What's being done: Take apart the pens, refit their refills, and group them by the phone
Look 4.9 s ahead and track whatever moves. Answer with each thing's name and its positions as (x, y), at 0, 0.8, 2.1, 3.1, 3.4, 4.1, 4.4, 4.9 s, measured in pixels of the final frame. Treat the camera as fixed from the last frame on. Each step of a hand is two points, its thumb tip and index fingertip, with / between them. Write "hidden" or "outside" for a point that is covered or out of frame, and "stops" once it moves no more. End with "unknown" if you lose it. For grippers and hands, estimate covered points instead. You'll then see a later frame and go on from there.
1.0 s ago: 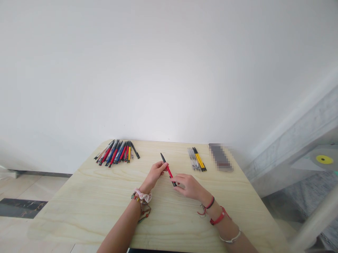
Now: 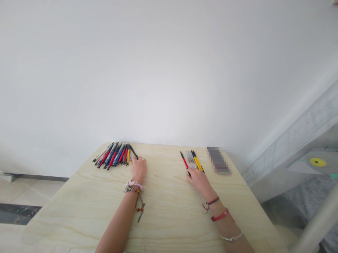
black pen barrel: (135, 155) (144, 156) (172, 176) (176, 174) (177, 176) (172, 174) stops
black pen tip section: (130, 148) (144, 149) (184, 170) (187, 168) (187, 170) (184, 168) stops
left hand: (144, 159)/(142, 159) (145, 159)/(143, 155) (172, 177)/(170, 184) (174, 178)/(175, 181) (176, 178)/(173, 185) (171, 176)/(171, 183) (169, 175)/(168, 182) (168, 176)/(167, 182)
right hand: (189, 173)/(187, 173) (190, 171)/(191, 173) (190, 164)/(193, 175) (192, 160)/(197, 172) unknown

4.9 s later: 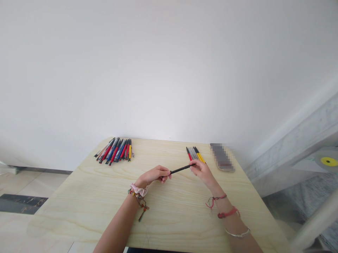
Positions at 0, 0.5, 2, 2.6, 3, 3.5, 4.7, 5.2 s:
black pen barrel: (174, 171) (173, 171) (163, 162) (165, 163) (164, 163) (164, 163) (165, 163) (167, 162)
black pen tip section: (187, 167) (187, 166) (197, 159) (190, 161) (194, 159) (183, 169) stops
thin pen refill: hidden hidden (186, 158) (178, 162) (176, 160) (175, 159) (175, 160) (177, 166)
left hand: (172, 172)/(171, 179) (171, 171)/(170, 178) (159, 163)/(160, 162) (169, 163)/(170, 165) (165, 161)/(167, 163) (165, 161)/(166, 163) (166, 162)/(167, 164) (168, 170)/(168, 170)
right hand: (189, 165)/(189, 164) (190, 163)/(190, 163) (199, 157)/(200, 157) (193, 160)/(194, 159) (196, 159)/(197, 158) (187, 170)/(185, 170) (184, 170)/(183, 171) (183, 174)/(183, 175)

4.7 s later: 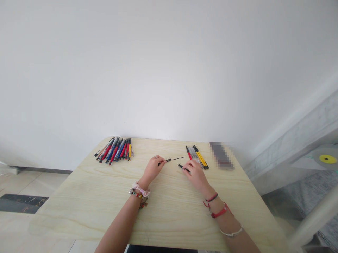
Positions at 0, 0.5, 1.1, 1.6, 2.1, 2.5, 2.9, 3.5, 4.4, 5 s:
black pen tip section: (183, 167) (182, 168) (182, 168) (182, 168) (182, 168) (182, 168) (182, 168) (182, 168) (189, 161) (188, 161)
thin pen refill: (175, 159) (176, 165) (176, 166) (173, 161) (177, 162) (176, 161) (178, 163) (177, 161) (172, 159) (173, 160)
left hand: (165, 161)/(166, 163) (168, 168)/(168, 168) (167, 167)/(167, 168) (162, 162)/(163, 164) (165, 161)/(168, 163) (165, 161)/(168, 162) (166, 161)/(169, 163) (165, 161)/(167, 162) (160, 159)/(162, 160) (160, 160)/(163, 161)
right hand: (184, 169)/(183, 169) (183, 173)/(182, 174) (184, 172)/(184, 175) (183, 169)/(182, 171) (195, 157)/(193, 157) (193, 160)/(190, 159) (190, 161)/(188, 161) (186, 164)/(187, 156) (193, 161)/(190, 159) (192, 162)/(190, 160)

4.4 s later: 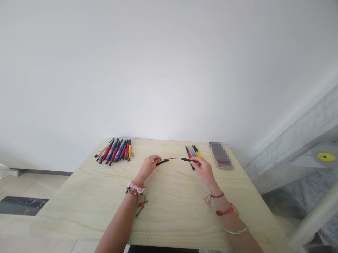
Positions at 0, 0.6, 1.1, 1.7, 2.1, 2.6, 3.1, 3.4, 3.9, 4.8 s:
black pen barrel: (163, 162) (164, 161) (164, 161) (165, 161) (165, 161) (158, 163) (164, 161) (166, 160) (171, 163) (173, 164)
black pen tip section: (187, 160) (186, 160) (187, 160) (187, 161) (183, 163) (191, 164) (197, 162) (199, 161) (196, 164) (188, 163)
thin pen refill: (172, 159) (172, 160) (173, 160) (173, 161) (174, 164) (179, 166) (184, 162) (187, 160) (184, 163) hidden
left hand: (159, 159)/(162, 160) (160, 160)/(163, 161) (160, 160)/(164, 162) (161, 160)/(164, 161) (168, 163)/(170, 163) (175, 167)/(175, 166) (166, 162)/(164, 158) (162, 162)/(163, 161) (168, 164)/(169, 163) (170, 166)/(171, 165)
right hand: (192, 161)/(190, 159) (191, 162)/(189, 160) (192, 160)/(191, 158) (192, 161)/(191, 159) (187, 163)/(187, 161) (182, 166)/(181, 165) (187, 162)/(188, 161) (190, 161)/(190, 159) (186, 163)/(186, 162) (188, 165)/(187, 160)

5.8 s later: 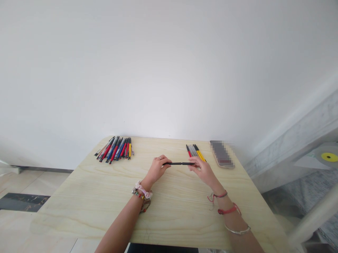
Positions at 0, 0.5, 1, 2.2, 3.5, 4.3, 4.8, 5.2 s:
black pen barrel: (173, 164) (174, 165) (173, 165) (171, 164) (172, 167) (172, 169) (185, 162) (189, 160)
black pen tip section: (188, 164) (186, 166) (187, 165) (166, 147) (164, 153) (165, 153) (184, 151) (186, 150)
left hand: (170, 164)/(173, 163) (170, 165)/(173, 164) (170, 165)/(173, 164) (172, 161)/(173, 161) (172, 162)/(172, 167) (172, 161)/(172, 168) (164, 155)/(165, 155) (138, 153)/(136, 150)
right hand: (188, 166)/(187, 161) (190, 164)/(190, 168) (188, 166)/(188, 165) (181, 173)/(180, 166) (177, 177)/(172, 175) (177, 178)/(172, 174) (184, 169)/(181, 169) (190, 167)/(188, 170)

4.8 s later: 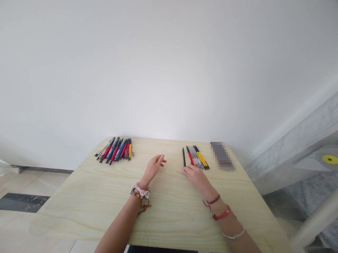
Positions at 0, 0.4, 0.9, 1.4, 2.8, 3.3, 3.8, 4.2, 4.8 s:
clear pen: (133, 152) (133, 152) (133, 152) (128, 147) (183, 161) (184, 164) (180, 170) (181, 166) (181, 166)
left hand: (164, 156)/(165, 156) (139, 154)/(136, 151) (137, 155)/(134, 156) (139, 150)/(134, 151) (169, 163)/(171, 164) (174, 165)/(175, 170) (172, 170)/(171, 179) (170, 165)/(170, 172) (168, 164)/(168, 172)
right hand: (184, 170)/(181, 171) (191, 169)/(189, 171) (187, 169)/(185, 169) (186, 170)/(184, 168) (195, 158)/(193, 167) (197, 158)/(199, 169) (197, 163)/(198, 173) (193, 161)/(192, 167) (192, 161)/(191, 163)

